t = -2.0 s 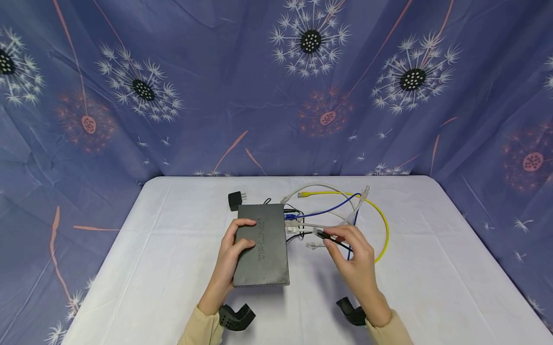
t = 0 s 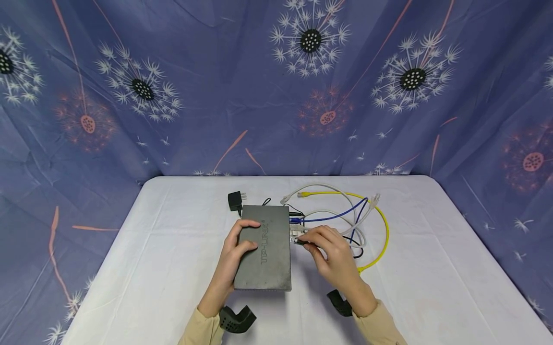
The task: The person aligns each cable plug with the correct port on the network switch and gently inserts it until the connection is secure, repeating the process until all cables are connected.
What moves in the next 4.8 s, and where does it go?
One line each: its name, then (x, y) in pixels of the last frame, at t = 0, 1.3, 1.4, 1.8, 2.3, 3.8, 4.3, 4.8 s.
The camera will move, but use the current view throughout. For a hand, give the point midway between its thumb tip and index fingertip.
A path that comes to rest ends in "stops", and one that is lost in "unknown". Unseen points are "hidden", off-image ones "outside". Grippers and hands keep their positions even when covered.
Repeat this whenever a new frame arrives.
black ethernet cable: (354, 242) (357, 242) (357, 242) (356, 241) (353, 240) (351, 237) (344, 235) (331, 246)
right hand: (306, 243) (306, 245) (306, 245) (303, 245) (302, 245) (300, 240) (306, 237) (328, 234)

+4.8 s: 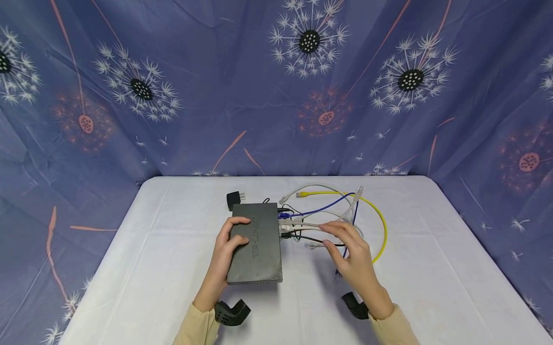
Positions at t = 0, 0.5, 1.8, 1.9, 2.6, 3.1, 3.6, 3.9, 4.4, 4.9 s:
right hand: (327, 234) (350, 238) (370, 253) (370, 254) (369, 263) (367, 269) (367, 278) (367, 280) (369, 273) (373, 263)

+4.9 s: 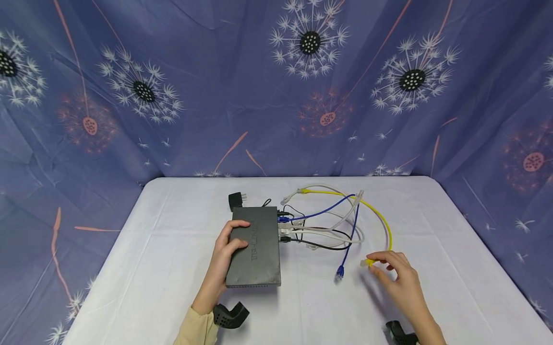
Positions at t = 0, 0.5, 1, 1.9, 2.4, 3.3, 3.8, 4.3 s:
yellow ethernet cable: (381, 216) (373, 218) (371, 221) (371, 224) (371, 226) (364, 230) stops
right hand: (375, 264) (365, 255) (363, 254) (350, 249) (338, 250) (317, 251) (310, 250) (306, 250)

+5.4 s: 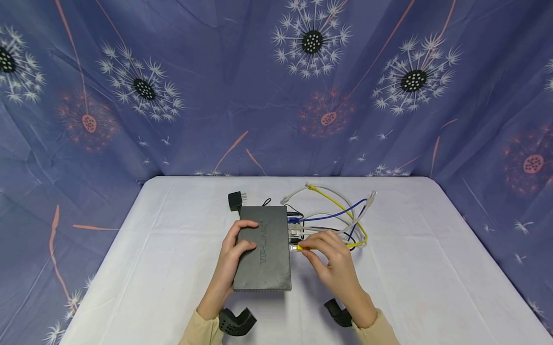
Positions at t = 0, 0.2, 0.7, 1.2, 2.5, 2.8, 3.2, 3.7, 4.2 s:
dark gray network switch: (264, 247) (265, 247) (265, 247) (266, 249) (261, 228) (260, 226) (253, 224) (252, 235) (250, 243)
yellow ethernet cable: (363, 230) (363, 230) (363, 231) (363, 231) (357, 226) (358, 227) (356, 225) (349, 243) (349, 243)
left hand: (261, 235) (261, 235) (261, 235) (263, 236) (258, 214) (255, 212) (248, 211) (247, 221) (245, 230)
right hand: (305, 249) (305, 248) (304, 249) (304, 249) (298, 225) (296, 223) (314, 222) (352, 218) (368, 217)

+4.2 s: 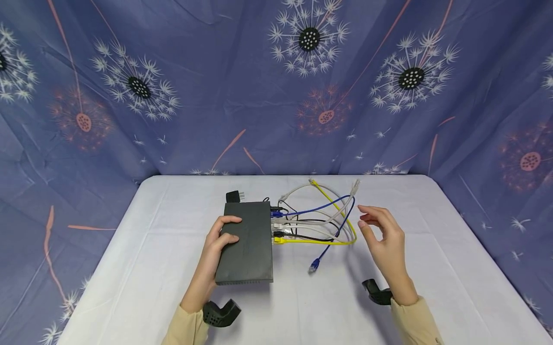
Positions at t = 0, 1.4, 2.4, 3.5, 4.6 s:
dark gray network switch: (247, 242) (238, 252) (232, 254) stops
light gray ethernet cable: (345, 210) (345, 210) (345, 210) (346, 219) (382, 203)
left hand: (243, 230) (234, 239) (228, 241) stops
right hand: (366, 216) (368, 213) (359, 213) (352, 214) (377, 203)

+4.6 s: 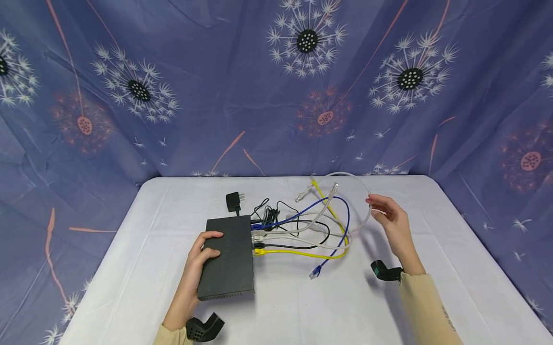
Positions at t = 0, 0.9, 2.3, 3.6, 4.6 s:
light gray ethernet cable: (370, 205) (383, 195) (380, 185) (397, 223) (383, 227)
right hand: (376, 203) (391, 192) (389, 184) (397, 219) (377, 239)

